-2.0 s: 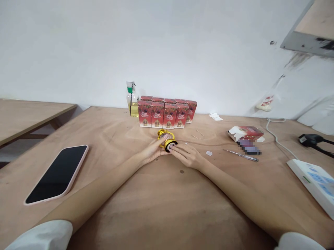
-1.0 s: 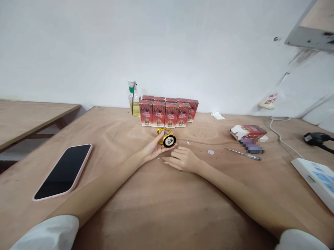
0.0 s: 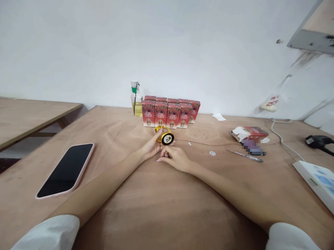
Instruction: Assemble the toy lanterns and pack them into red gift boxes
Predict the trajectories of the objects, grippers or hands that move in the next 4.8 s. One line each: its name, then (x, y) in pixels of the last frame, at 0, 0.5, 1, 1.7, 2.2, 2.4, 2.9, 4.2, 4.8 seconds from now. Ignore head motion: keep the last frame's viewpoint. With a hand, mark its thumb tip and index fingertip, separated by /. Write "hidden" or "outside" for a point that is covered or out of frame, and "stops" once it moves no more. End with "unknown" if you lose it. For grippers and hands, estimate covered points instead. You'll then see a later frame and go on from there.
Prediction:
gold toy lantern with black base: (165, 136) (168, 138) (168, 139) (168, 139) (174, 144) (175, 145) (182, 153) (187, 144) (185, 148)
silver button battery: (158, 160) (169, 145) (172, 153) (171, 178) (171, 178) (171, 178) (171, 178) (190, 146) (188, 148)
left hand: (162, 130)/(171, 135) (166, 133)/(172, 136) (167, 132)/(173, 136) (165, 132)/(171, 136) (173, 136)/(179, 143) (173, 135)/(181, 147) (175, 136)/(179, 157) (187, 148)/(185, 145) (189, 148)/(185, 148)
right hand: (157, 160)/(162, 157) (171, 148)/(171, 148) (174, 147)/(170, 146) (178, 147)/(181, 148) (186, 148)/(188, 149) (190, 143)/(190, 143) (184, 151)/(179, 143) (178, 152)/(179, 142) (180, 151)/(179, 145)

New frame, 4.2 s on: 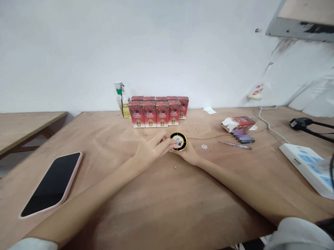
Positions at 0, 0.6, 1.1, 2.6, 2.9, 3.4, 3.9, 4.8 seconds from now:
gold toy lantern with black base: (178, 142) (176, 146) (179, 138) (173, 147) (173, 148) (175, 147) stops
silver button battery: (175, 167) (175, 167) (175, 167) (170, 141) (172, 147) (176, 147) hidden hidden
left hand: (174, 145)/(174, 143) (176, 146)/(174, 146) (173, 148)/(164, 155) (170, 140)/(169, 139) (170, 147)/(173, 146) (172, 148)/(173, 147) (173, 147)/(173, 145) (174, 150)/(173, 151)

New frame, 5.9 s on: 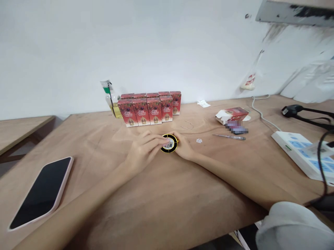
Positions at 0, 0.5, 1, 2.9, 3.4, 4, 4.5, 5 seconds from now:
gold toy lantern with black base: (169, 144) (169, 144) (168, 146) (168, 155) (165, 157) (162, 156) (157, 143) (159, 145)
left hand: (164, 144)/(170, 144) (166, 144)/(168, 145) (168, 146)/(162, 138) (178, 178)/(188, 178) unknown
right hand: (170, 145)/(166, 139) (169, 144)/(165, 138) (169, 146)/(165, 139) (166, 156)/(161, 153) (178, 136)/(170, 132) (178, 166)/(175, 175) (194, 128)/(197, 128) (182, 137)/(186, 136)

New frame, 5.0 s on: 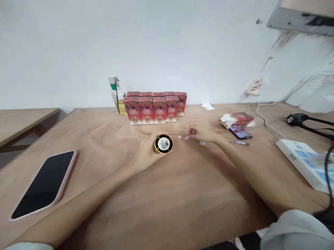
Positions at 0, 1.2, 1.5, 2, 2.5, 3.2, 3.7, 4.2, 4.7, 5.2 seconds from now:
gold toy lantern with black base: (163, 144) (162, 149) (162, 149) (162, 149) (162, 150) (163, 151) (164, 152) (164, 155) (164, 154) (166, 156)
small white battery cover: (202, 144) (188, 142) (172, 141) (164, 147) (163, 148) (163, 152) (163, 153) (164, 156) (165, 154) (167, 157)
left hand: (169, 151)/(168, 136) (167, 152)/(166, 142) (168, 151)/(166, 144) (168, 151)/(166, 143) (169, 152)/(166, 143) (169, 153)/(167, 146) (169, 153)/(167, 147) (169, 154)/(169, 149) stops
right hand: (185, 138)/(189, 137) (187, 147)/(191, 142) (172, 143)/(178, 139) (170, 145)/(165, 149) (168, 151)/(163, 150) (166, 151)/(165, 154) (165, 150)/(166, 152) (163, 154)/(165, 146) (166, 153)/(168, 148) (171, 159)/(166, 157)

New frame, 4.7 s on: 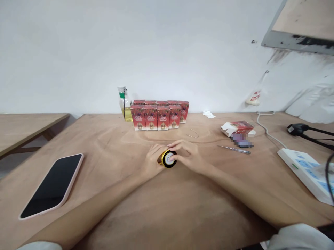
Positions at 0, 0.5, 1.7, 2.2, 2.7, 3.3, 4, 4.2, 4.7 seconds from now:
left hand: (172, 158)/(171, 152) (173, 162)/(173, 153) (175, 165)/(175, 155) (173, 161)/(174, 153) (174, 165)/(175, 156) (174, 164)/(174, 154) (171, 160)/(173, 152) stops
right hand: (170, 158)/(171, 154) (174, 164)/(169, 162) (176, 167)/(173, 166) (172, 160)/(177, 153) (172, 166)/(174, 158) (173, 165)/(175, 156) (182, 143)/(184, 138) stops

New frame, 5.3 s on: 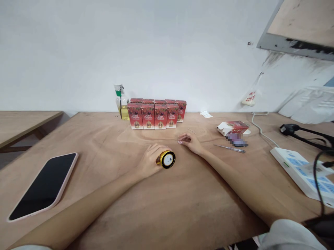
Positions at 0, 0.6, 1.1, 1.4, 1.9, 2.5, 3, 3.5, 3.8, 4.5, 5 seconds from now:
tiny white plastic tab: (179, 143) (180, 153) (181, 168) (182, 186) (167, 166) (167, 160) (165, 161) (169, 164) (170, 166) hidden hidden
left hand: (168, 159)/(171, 152) (168, 158)/(170, 152) (168, 158)/(170, 151) (168, 158)/(170, 152) (171, 161)/(169, 150) (168, 157)/(168, 150) (167, 157)/(168, 150) (169, 160)/(170, 151) (169, 161)/(170, 152) (173, 166)/(172, 154) (171, 163)/(171, 154)
right hand: (178, 142)/(179, 138) (199, 225)/(185, 195) outside (193, 185)/(184, 193) (172, 166)/(176, 168) (174, 163)/(169, 157) (181, 163)/(166, 164) (177, 166)/(171, 170) (177, 168)/(171, 172) (170, 169)/(176, 158) (170, 169)/(171, 157)

